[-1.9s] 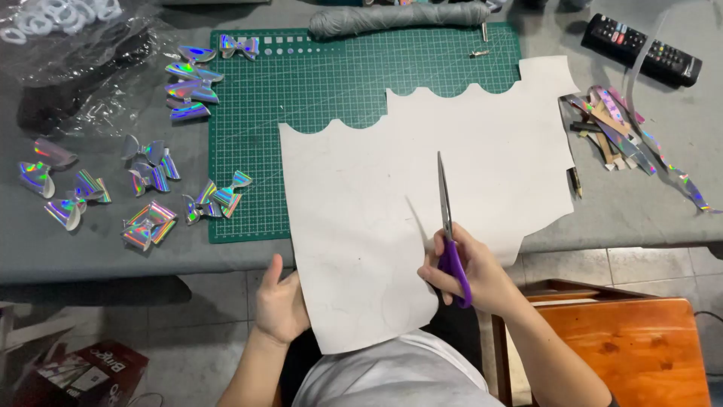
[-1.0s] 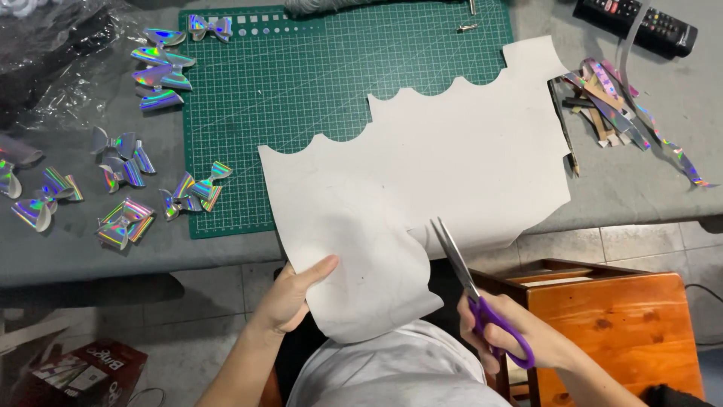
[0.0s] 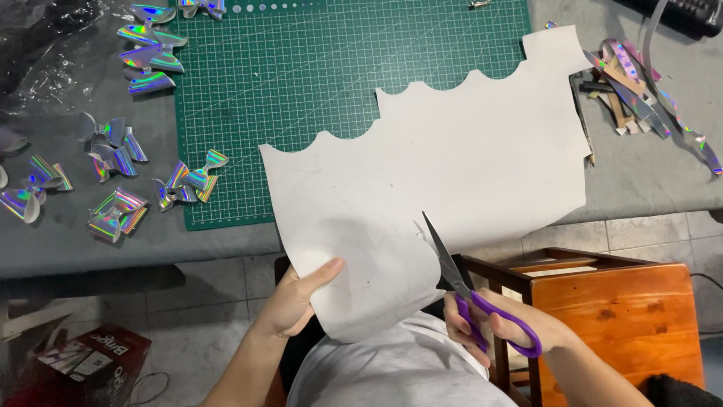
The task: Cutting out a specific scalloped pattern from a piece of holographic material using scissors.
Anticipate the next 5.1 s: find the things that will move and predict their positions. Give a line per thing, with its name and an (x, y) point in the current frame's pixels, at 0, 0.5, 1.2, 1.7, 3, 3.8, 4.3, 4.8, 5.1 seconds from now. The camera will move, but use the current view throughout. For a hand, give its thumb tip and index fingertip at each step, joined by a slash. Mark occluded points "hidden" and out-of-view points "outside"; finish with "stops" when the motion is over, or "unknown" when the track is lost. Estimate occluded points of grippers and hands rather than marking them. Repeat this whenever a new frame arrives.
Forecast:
purple-handled scissors: (468, 295) (496, 300) (473, 287) (440, 275) (441, 280) (441, 284) stops
large white-backed scalloped sheet: (427, 177) (424, 178) (424, 180) (428, 185) (430, 188) stops
left hand: (336, 263)/(345, 243) (333, 265)/(343, 247) (334, 268)/(342, 248) (335, 274)/(345, 255) (332, 280)/(344, 267) (331, 283)/(341, 267) (330, 285)/(341, 269) (328, 263)/(329, 230) (333, 259)/(334, 239)
right hand: (506, 316)/(476, 332) (546, 320)/(514, 339) (511, 306)/(484, 323) (453, 304)/(439, 310) (446, 307)/(441, 310) (450, 312)/(454, 316) (448, 317)/(457, 319) (450, 329)/(459, 321) (458, 323)/(457, 316)

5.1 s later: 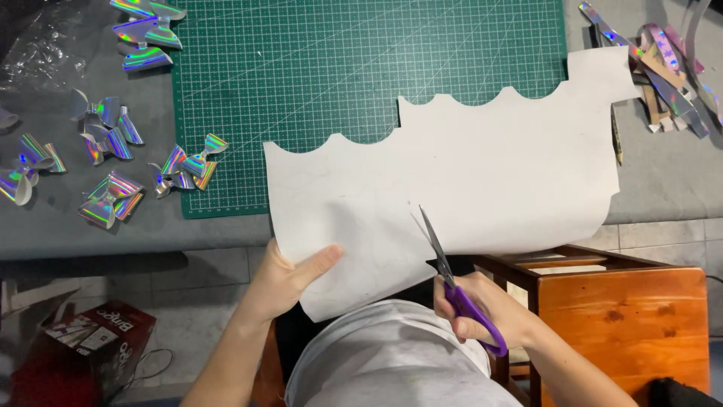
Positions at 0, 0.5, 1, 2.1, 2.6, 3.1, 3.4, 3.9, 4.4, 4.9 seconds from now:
large white-backed scalloped sheet: (446, 184) (447, 186) (448, 186) (447, 193) (448, 194) (453, 198) stops
left hand: (335, 251)/(337, 229) (337, 254)/(338, 242) (335, 256)/(336, 243) (334, 265)/(335, 246) (334, 265)/(336, 252) (340, 268)/(342, 247) (340, 268)/(343, 246) (343, 270)/(345, 249) stops
right hand: (464, 332)/(461, 315) (465, 331)/(463, 314) (464, 333)/(468, 317) (471, 332)/(479, 314) (471, 333)/(487, 314) (479, 331)/(483, 310) (477, 333)/(486, 312) (481, 333)/(482, 312) (473, 334)/(484, 314) (461, 333)/(483, 313)

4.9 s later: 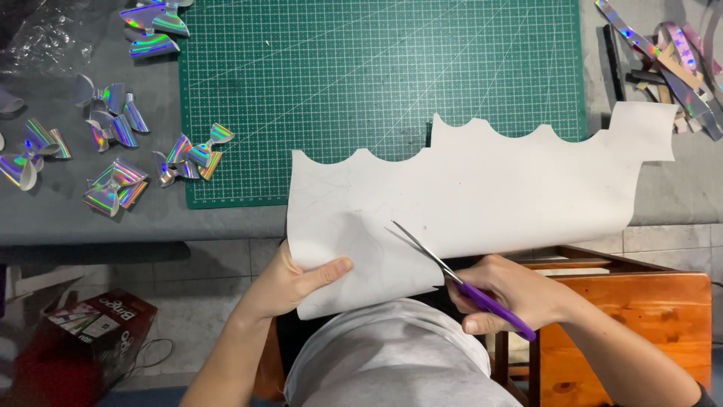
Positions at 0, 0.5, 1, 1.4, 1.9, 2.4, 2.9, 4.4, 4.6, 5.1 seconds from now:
purple-handled scissors: (462, 284) (446, 293) (442, 295) stops
left hand: (344, 267)/(350, 247) (346, 265)/(351, 254) (349, 269)/(354, 257) (351, 272)/(355, 261) (349, 273)/(354, 262) (350, 272)/(353, 266) (354, 276)/(357, 262) (363, 290)/(355, 271) stops
right hand: (467, 334)/(488, 313) (436, 328)/(455, 325) (431, 329)/(444, 320) (441, 331)/(440, 321) (435, 332)/(448, 320) (431, 333)/(443, 321) (434, 329)/(433, 322) (428, 329)/(404, 275) (429, 327)/(402, 284) (428, 329)/(404, 289)

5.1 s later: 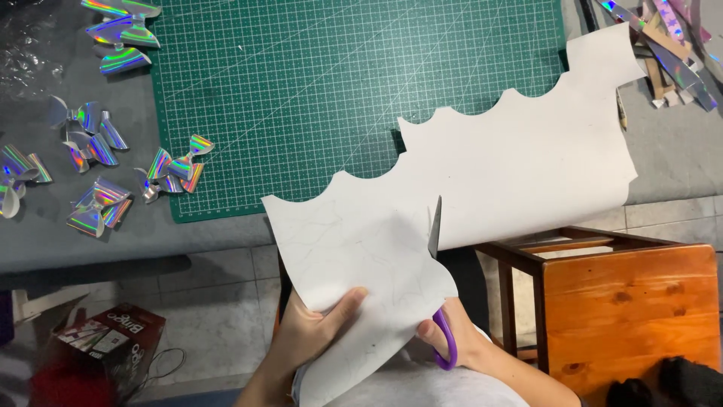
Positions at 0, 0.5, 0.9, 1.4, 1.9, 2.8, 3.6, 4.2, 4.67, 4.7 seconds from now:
purple-handled scissors: (438, 296) (441, 295) (444, 290) (446, 290) (443, 283) (444, 277) (444, 274) (448, 276) stops
left hand: (360, 293)/(348, 272) (362, 293)/(350, 274) (361, 296)/(351, 275) (359, 296)/(350, 274) (357, 299)/(349, 276) (356, 300)/(348, 277) (356, 306)/(350, 280) (353, 304)/(352, 278) (347, 303)/(348, 270) (347, 302)/(349, 269)
right hand: (424, 330)/(401, 289) (426, 326)/(406, 284) (438, 324)/(410, 266) (438, 320)/(413, 309) (443, 321)/(413, 304) (447, 316)/(423, 306) (452, 316)/(430, 303) (450, 315)/(439, 310) (452, 322)/(459, 313) (452, 323)/(459, 314)

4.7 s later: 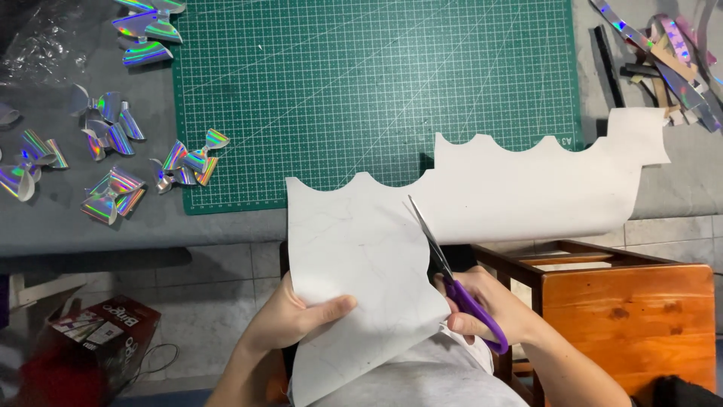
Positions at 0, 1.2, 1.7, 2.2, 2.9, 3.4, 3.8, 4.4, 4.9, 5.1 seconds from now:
purple-handled scissors: (453, 284) (470, 280) (478, 278) (473, 280) (472, 284) (471, 278) (464, 280) (454, 272) (415, 227) (417, 211)
large white-backed scalloped sheet: (467, 205) (437, 233) (433, 231) (429, 241) (429, 248) (431, 246) (430, 252) (427, 238) (439, 232) (447, 231)
left hand: (351, 301)/(354, 270) (339, 267)/(332, 272) (335, 263)/(327, 267) (342, 274)/(320, 278) (344, 277)/(285, 281) (344, 279)/(289, 278) (349, 285)/(311, 280) (361, 255)/(351, 253) (373, 245)/(378, 251) (379, 245)/(382, 239)
right hand: (455, 324)/(462, 319) (501, 335)/(493, 310) (504, 336)/(510, 301) (506, 344)/(502, 298) (498, 347)/(506, 300) (495, 346)/(510, 298) (472, 337)/(493, 301) (455, 323)/(474, 301) (426, 309)/(416, 273) (393, 299)/(383, 265)

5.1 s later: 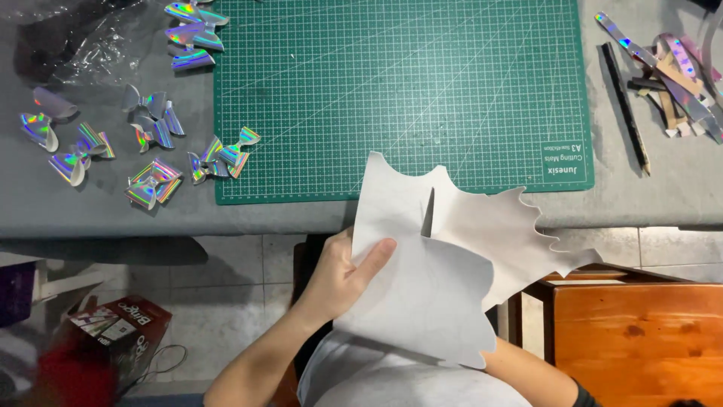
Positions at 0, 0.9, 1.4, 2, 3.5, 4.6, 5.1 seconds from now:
purple-handled scissors: (427, 226) (428, 228) (426, 228) (425, 227) outside outside hidden
large white-backed scalloped sheet: (458, 235) (465, 235) (467, 234) (467, 235) (589, 46) (487, 96) hidden
smaller white scalloped piece: hidden hidden hidden hidden (459, 96) (338, 227) (381, 172)
left hand: (393, 246)/(395, 243) (393, 246)/(398, 246) (388, 246)/(395, 245) (390, 247)/(397, 242) (396, 8)/(398, 50) (303, 172)/(337, 176) (348, 125)/(381, 138)
right hand: (402, 311)/(393, 278) (428, 300)/(424, 277) (435, 286)/(432, 267) (438, 272)/(437, 256) (441, 114)/(443, 104) (553, 6)/outside unknown

